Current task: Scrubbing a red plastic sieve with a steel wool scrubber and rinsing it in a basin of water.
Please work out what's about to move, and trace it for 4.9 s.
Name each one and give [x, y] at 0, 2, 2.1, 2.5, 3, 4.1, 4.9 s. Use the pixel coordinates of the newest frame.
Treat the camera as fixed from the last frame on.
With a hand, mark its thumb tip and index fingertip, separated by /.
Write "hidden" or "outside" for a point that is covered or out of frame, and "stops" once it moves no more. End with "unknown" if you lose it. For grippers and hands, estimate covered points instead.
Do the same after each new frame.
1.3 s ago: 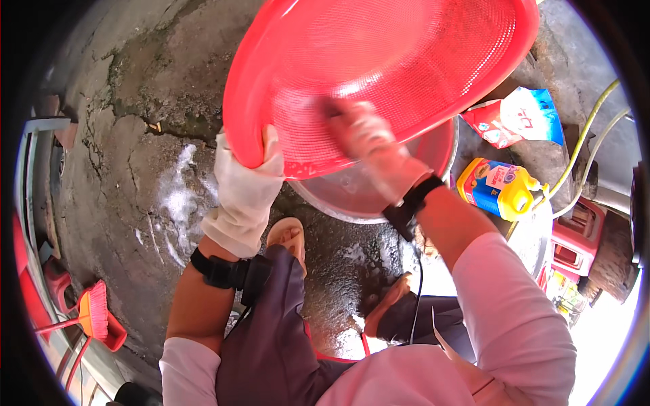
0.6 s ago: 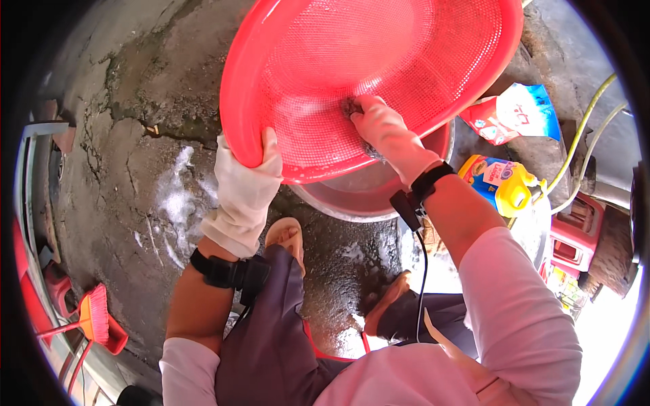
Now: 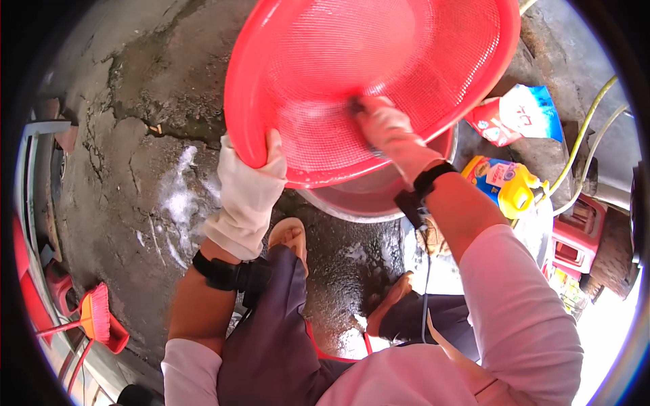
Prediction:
red plastic sieve: [364, 55] [356, 72] [355, 70] [357, 74] [359, 70] [367, 59] [353, 58]
steel wool scrubber: [355, 106] [328, 120] [340, 117] [348, 120] [323, 115] [370, 170] [297, 129]
left hand: [272, 134]/[253, 119] [265, 139]/[247, 122] [266, 138]/[248, 123] [270, 139]/[254, 130] [268, 141]/[253, 129] [257, 129]/[246, 125] [263, 133]/[238, 115]
right hand: [347, 116]/[349, 106] [321, 125]/[328, 120] [327, 126]/[333, 121] [336, 120]/[343, 115] [327, 117]/[335, 117] [368, 174]/[368, 165] [322, 126]/[325, 124]

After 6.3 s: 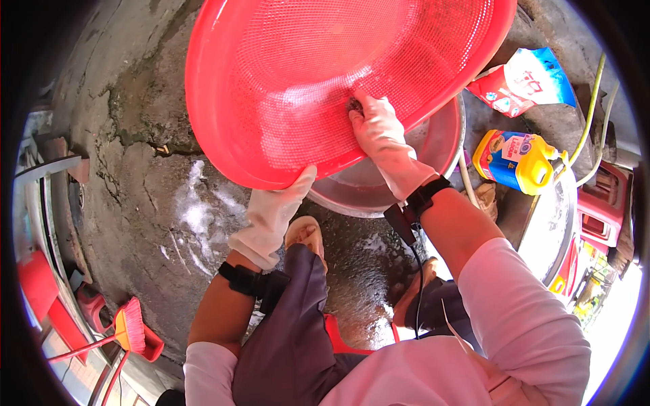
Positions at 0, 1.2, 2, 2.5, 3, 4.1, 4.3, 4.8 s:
red plastic sieve: [340, 57] [346, 47] [348, 47] [343, 49] [349, 45] [335, 51] [342, 47] [327, 49]
steel wool scrubber: [354, 106] [325, 133] [360, 100] [328, 142] [342, 102] [293, 138] [295, 119] [272, 127]
right hand: [350, 111]/[354, 98] [334, 127]/[334, 119] [352, 115]/[348, 108] [333, 134]/[330, 129] [337, 111]/[335, 107] [301, 135]/[299, 128] [292, 123]/[288, 116] [279, 126]/[279, 118]

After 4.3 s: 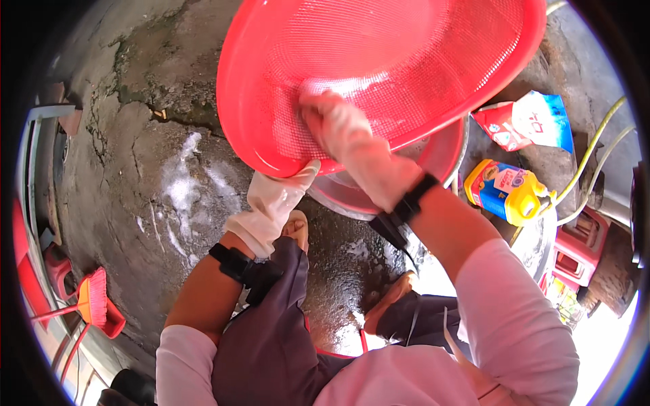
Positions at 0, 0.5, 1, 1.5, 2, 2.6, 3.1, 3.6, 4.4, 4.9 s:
red plastic sieve: [371, 53] [355, 51] [354, 55] [365, 52] [361, 60] [370, 42] [365, 54] [380, 52] [377, 47] [369, 50]
steel wool scrubber: [306, 112] [283, 114] [348, 104] [388, 93] [359, 109] [375, 154] [333, 123] [359, 120] [385, 95] [325, 105]
left hand: [316, 169]/[304, 149] [307, 164]/[295, 148] [315, 172]/[302, 155] [287, 154]/[284, 157] [264, 125]/[256, 119] [255, 112]/[243, 96] [261, 118]/[250, 103] [266, 121]/[257, 109] [268, 123]/[257, 108] [259, 126]/[248, 113]
right hand: [303, 115]/[299, 107] [290, 115]/[291, 107] [342, 114]/[344, 108] [386, 99]/[385, 84] [356, 116]/[359, 107] [379, 158]/[387, 151] [339, 123]/[343, 112] [364, 120]/[366, 111] [373, 103]/[374, 96] [333, 116]/[338, 102]

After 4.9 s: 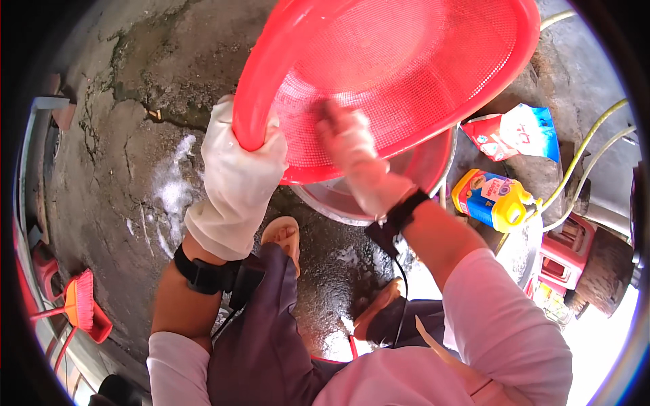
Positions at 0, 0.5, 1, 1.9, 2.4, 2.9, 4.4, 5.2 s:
red plastic sieve: [382, 59] [373, 64] [365, 68] [375, 72] [374, 71] [382, 79] [397, 57] [385, 56]
steel wool scrubber: [325, 110] [380, 102] [314, 127] [355, 133] [302, 124] [360, 143] [365, 172] [291, 108]
left hand: [265, 126]/[256, 112] [271, 112]/[249, 101] [286, 154]/[275, 144] [282, 139]/[268, 123] [285, 141]/[269, 125] [276, 82]/[261, 85] [274, 88]/[267, 85] [272, 94]/[269, 119]
right hand: [333, 122]/[338, 108] [384, 115]/[374, 98] [323, 136]/[327, 118] [343, 133]/[341, 124] [315, 132]/[310, 118] [369, 143]/[357, 132] [371, 175]/[367, 159] [308, 118]/[307, 101]

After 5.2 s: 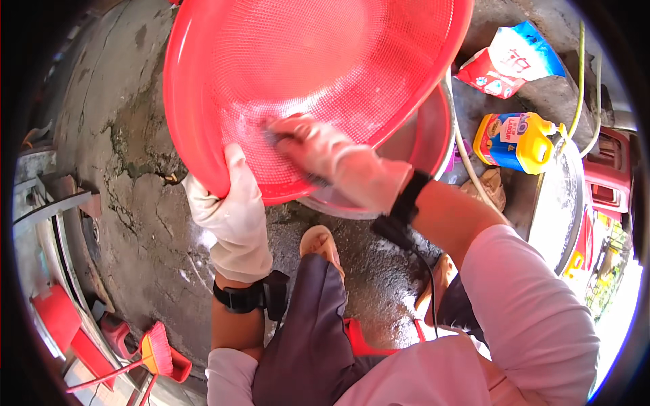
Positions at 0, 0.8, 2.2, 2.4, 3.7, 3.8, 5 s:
red plastic sieve: [310, 63] [309, 68] [327, 76] [335, 82] [348, 67] [338, 70] [313, 73]
steel wool scrubber: [276, 136] [316, 128] [353, 172] [355, 184] [378, 143] [373, 128] [276, 147]
left hand: [234, 148]/[239, 169] [235, 155]/[236, 166] [248, 154]/[238, 154] [251, 154]/[233, 145] [243, 159]/[245, 172] [249, 159]/[252, 176] [246, 163]/[247, 182]
right hand: [294, 139]/[288, 123] [310, 130]/[302, 125] [360, 192]/[352, 156] [357, 214]/[356, 170] [377, 155]/[362, 133] [373, 143]/[361, 122] [293, 149]/[283, 136]

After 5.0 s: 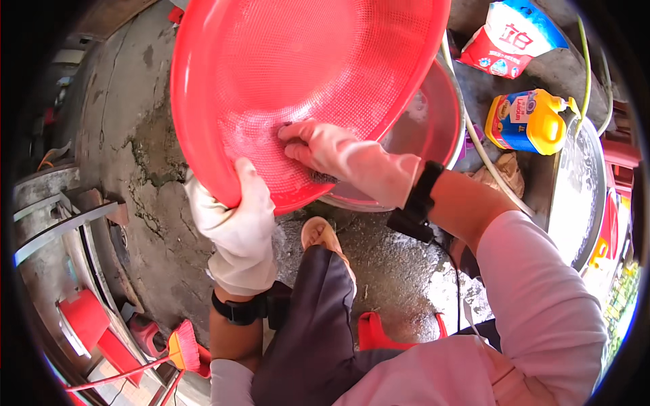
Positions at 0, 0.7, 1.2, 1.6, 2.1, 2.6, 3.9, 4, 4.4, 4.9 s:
red plastic sieve: [300, 67] [310, 65] [302, 70] [305, 78] [312, 76] [314, 76] [311, 75] [318, 77] stops
steel wool scrubber: [288, 140] [349, 122] [316, 143] [329, 131] [356, 113] [295, 142] [314, 129] [311, 139] [331, 118] [346, 119]
left hand: [246, 156]/[248, 173] [243, 162]/[251, 172] [249, 162]/[253, 178] [254, 158]/[258, 177] [239, 85]/[205, 92] [225, 53]/[209, 42] [224, 76]/[206, 61] [223, 78]/[206, 64] [226, 87]/[208, 82] [230, 98]/[211, 93]
right hand: [304, 140]/[295, 129] [341, 136]/[338, 127] [324, 144]/[323, 141] [335, 139]/[332, 134] [359, 122]/[355, 122] [298, 147]/[298, 147] [313, 137]/[314, 135] [315, 142]/[316, 140] [330, 131]/[330, 121] [345, 129]/[341, 120]

